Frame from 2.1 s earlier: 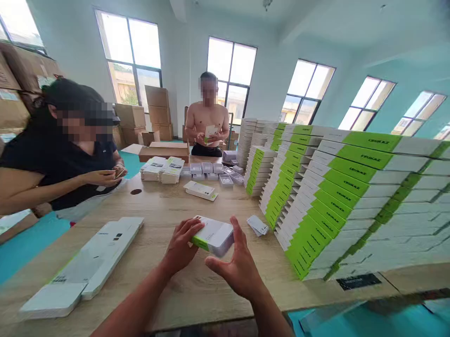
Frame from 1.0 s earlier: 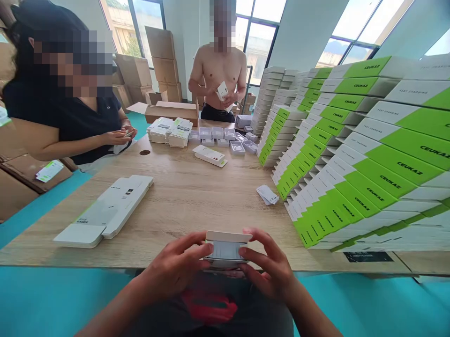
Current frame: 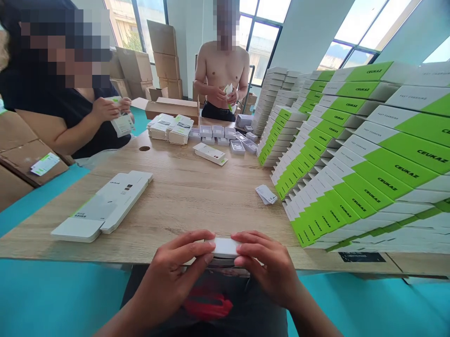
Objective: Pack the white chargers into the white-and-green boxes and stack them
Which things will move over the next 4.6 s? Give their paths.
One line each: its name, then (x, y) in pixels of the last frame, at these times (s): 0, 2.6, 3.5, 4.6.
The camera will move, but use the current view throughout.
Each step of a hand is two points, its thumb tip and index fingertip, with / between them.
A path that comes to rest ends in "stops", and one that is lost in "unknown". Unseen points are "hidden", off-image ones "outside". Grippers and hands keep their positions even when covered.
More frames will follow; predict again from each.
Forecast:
white-and-green charger box: (225, 251) (282, 106) (292, 105) (292, 105)
white-and-green charger box: (210, 153) (210, 153) (198, 183) (211, 188)
right hand: (237, 260)/(235, 256) (250, 126)/(252, 119) (217, 179)/(208, 184) (222, 187)/(223, 194)

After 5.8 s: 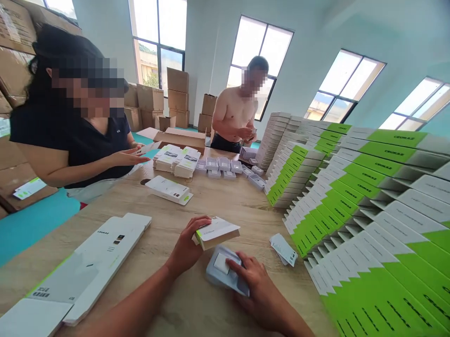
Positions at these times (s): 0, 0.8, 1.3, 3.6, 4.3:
white-and-green charger box: (216, 232) (239, 315) outside (308, 144) (308, 144)
white-and-green charger box: (169, 188) (169, 188) (169, 188) (169, 188) (194, 189)
plastic tray with white charger: (227, 270) (249, 288) outside hidden hidden
left hand: (211, 237)/(212, 224) (242, 326)/(237, 282) outside unknown
right hand: (238, 296)/(228, 261) (271, 332)/(290, 279) outside (246, 167)/(246, 162) (200, 199)/(195, 197)

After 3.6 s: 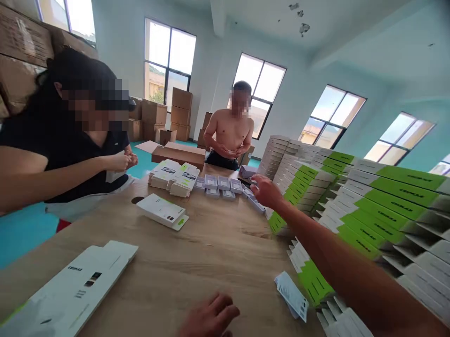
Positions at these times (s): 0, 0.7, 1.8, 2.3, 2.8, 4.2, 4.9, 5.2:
white-and-green charger box: (162, 209) (190, 214) (224, 285) (228, 289) (224, 287) (214, 281) (239, 316) outside
plastic tray with white charger: hidden hidden hidden hidden hidden (214, 311) outside outside
small white instruction card: hidden hidden (291, 293) (296, 301) (246, 328) hidden hidden hidden
right hand: (247, 191)/(247, 186) (197, 227)/(190, 223) (296, 313)/(290, 305) (300, 312)/(301, 317) (258, 323)/outside outside/(213, 293) outside/(279, 304) outside

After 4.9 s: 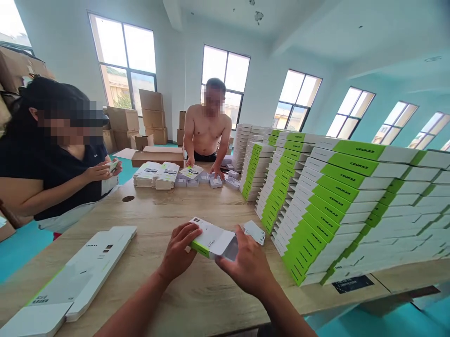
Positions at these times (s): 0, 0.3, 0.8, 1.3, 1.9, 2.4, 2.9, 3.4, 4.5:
white-and-green charger box: (210, 238) (213, 248) (224, 303) (227, 308) (227, 312) (241, 290) (225, 164) (261, 142) (261, 142)
plastic tray with white charger: (229, 249) (215, 243) (225, 295) hidden hidden hidden hidden hidden hidden
left hand: (197, 241)/(201, 231) (206, 263)/(208, 245) (204, 316)/(214, 302) (214, 318)/(212, 315) (208, 315)/(221, 301) unknown
right hand: (220, 258)/(231, 224) (228, 262)/(238, 229) (241, 307)/(235, 296) (239, 315)/(237, 305) (242, 320)/(236, 314) (244, 304)/(243, 283) (229, 172)/(231, 161) (225, 166)/(223, 162) (195, 239)/(180, 255)

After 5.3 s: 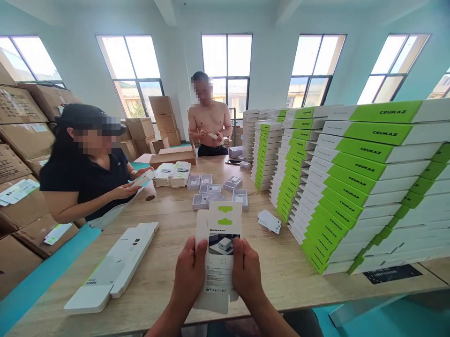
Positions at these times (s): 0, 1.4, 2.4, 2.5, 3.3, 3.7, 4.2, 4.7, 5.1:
white-and-green charger box: (219, 255) (226, 245) (223, 256) (224, 254) (219, 259) (216, 258) (215, 257) (215, 249) (218, 252)
left hand: (209, 239)/(212, 245) (220, 261)/(237, 242) (217, 260)/(235, 243) (218, 263)/(236, 246) (213, 270)/(217, 265) (211, 271)/(211, 261) (209, 273)/(208, 262) (203, 262)/(200, 248) (206, 256)/(204, 240)
right hand: (234, 239)/(229, 256) (231, 240)/(232, 252) (246, 269)/(237, 246) (238, 277)/(230, 251) (226, 253)/(228, 249) (231, 258)/(230, 245) (227, 251)/(225, 253) (226, 258)/(225, 239) (230, 251)/(225, 236)

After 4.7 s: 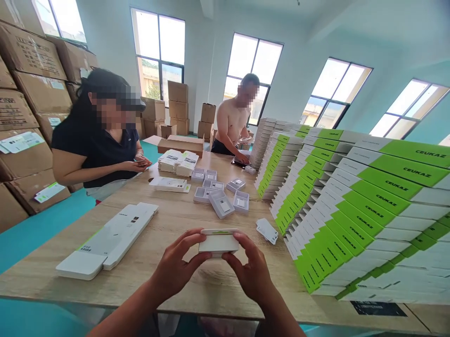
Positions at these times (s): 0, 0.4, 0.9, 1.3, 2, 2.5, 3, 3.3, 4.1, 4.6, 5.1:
white-and-green charger box: (219, 243) (221, 247) (219, 271) (197, 220) (210, 219) (201, 215) (198, 211) (203, 219) (210, 223) (215, 245) (222, 283)
plastic tray with white charger: (221, 204) (221, 204) (221, 204) (221, 204) (221, 204) (219, 202) (236, 239) (231, 267) (236, 242) (219, 228) (224, 275)
small white instruction card: hidden hidden (270, 226) (267, 226) (226, 232) hidden hidden hidden hidden hidden hidden
left hand: (206, 253)/(205, 239) (210, 249)/(209, 233) (209, 252)/(224, 244) (204, 221)/(202, 211) (201, 225)/(204, 215) (198, 220)/(198, 210) (197, 218)/(195, 207) (198, 225)/(199, 213) (195, 228)/(204, 217) (212, 249)/(213, 227) (203, 293)/(213, 270)
right hand: (227, 255)/(230, 236) (232, 250)/(231, 234) (235, 238)/(235, 230) (272, 237)/(267, 233) (231, 227)/(234, 239) (218, 215)/(223, 200) (237, 251)/(240, 230) (238, 280)/(240, 248) (239, 255)/(245, 229) (229, 248)/(240, 218) (238, 298)/(229, 280)

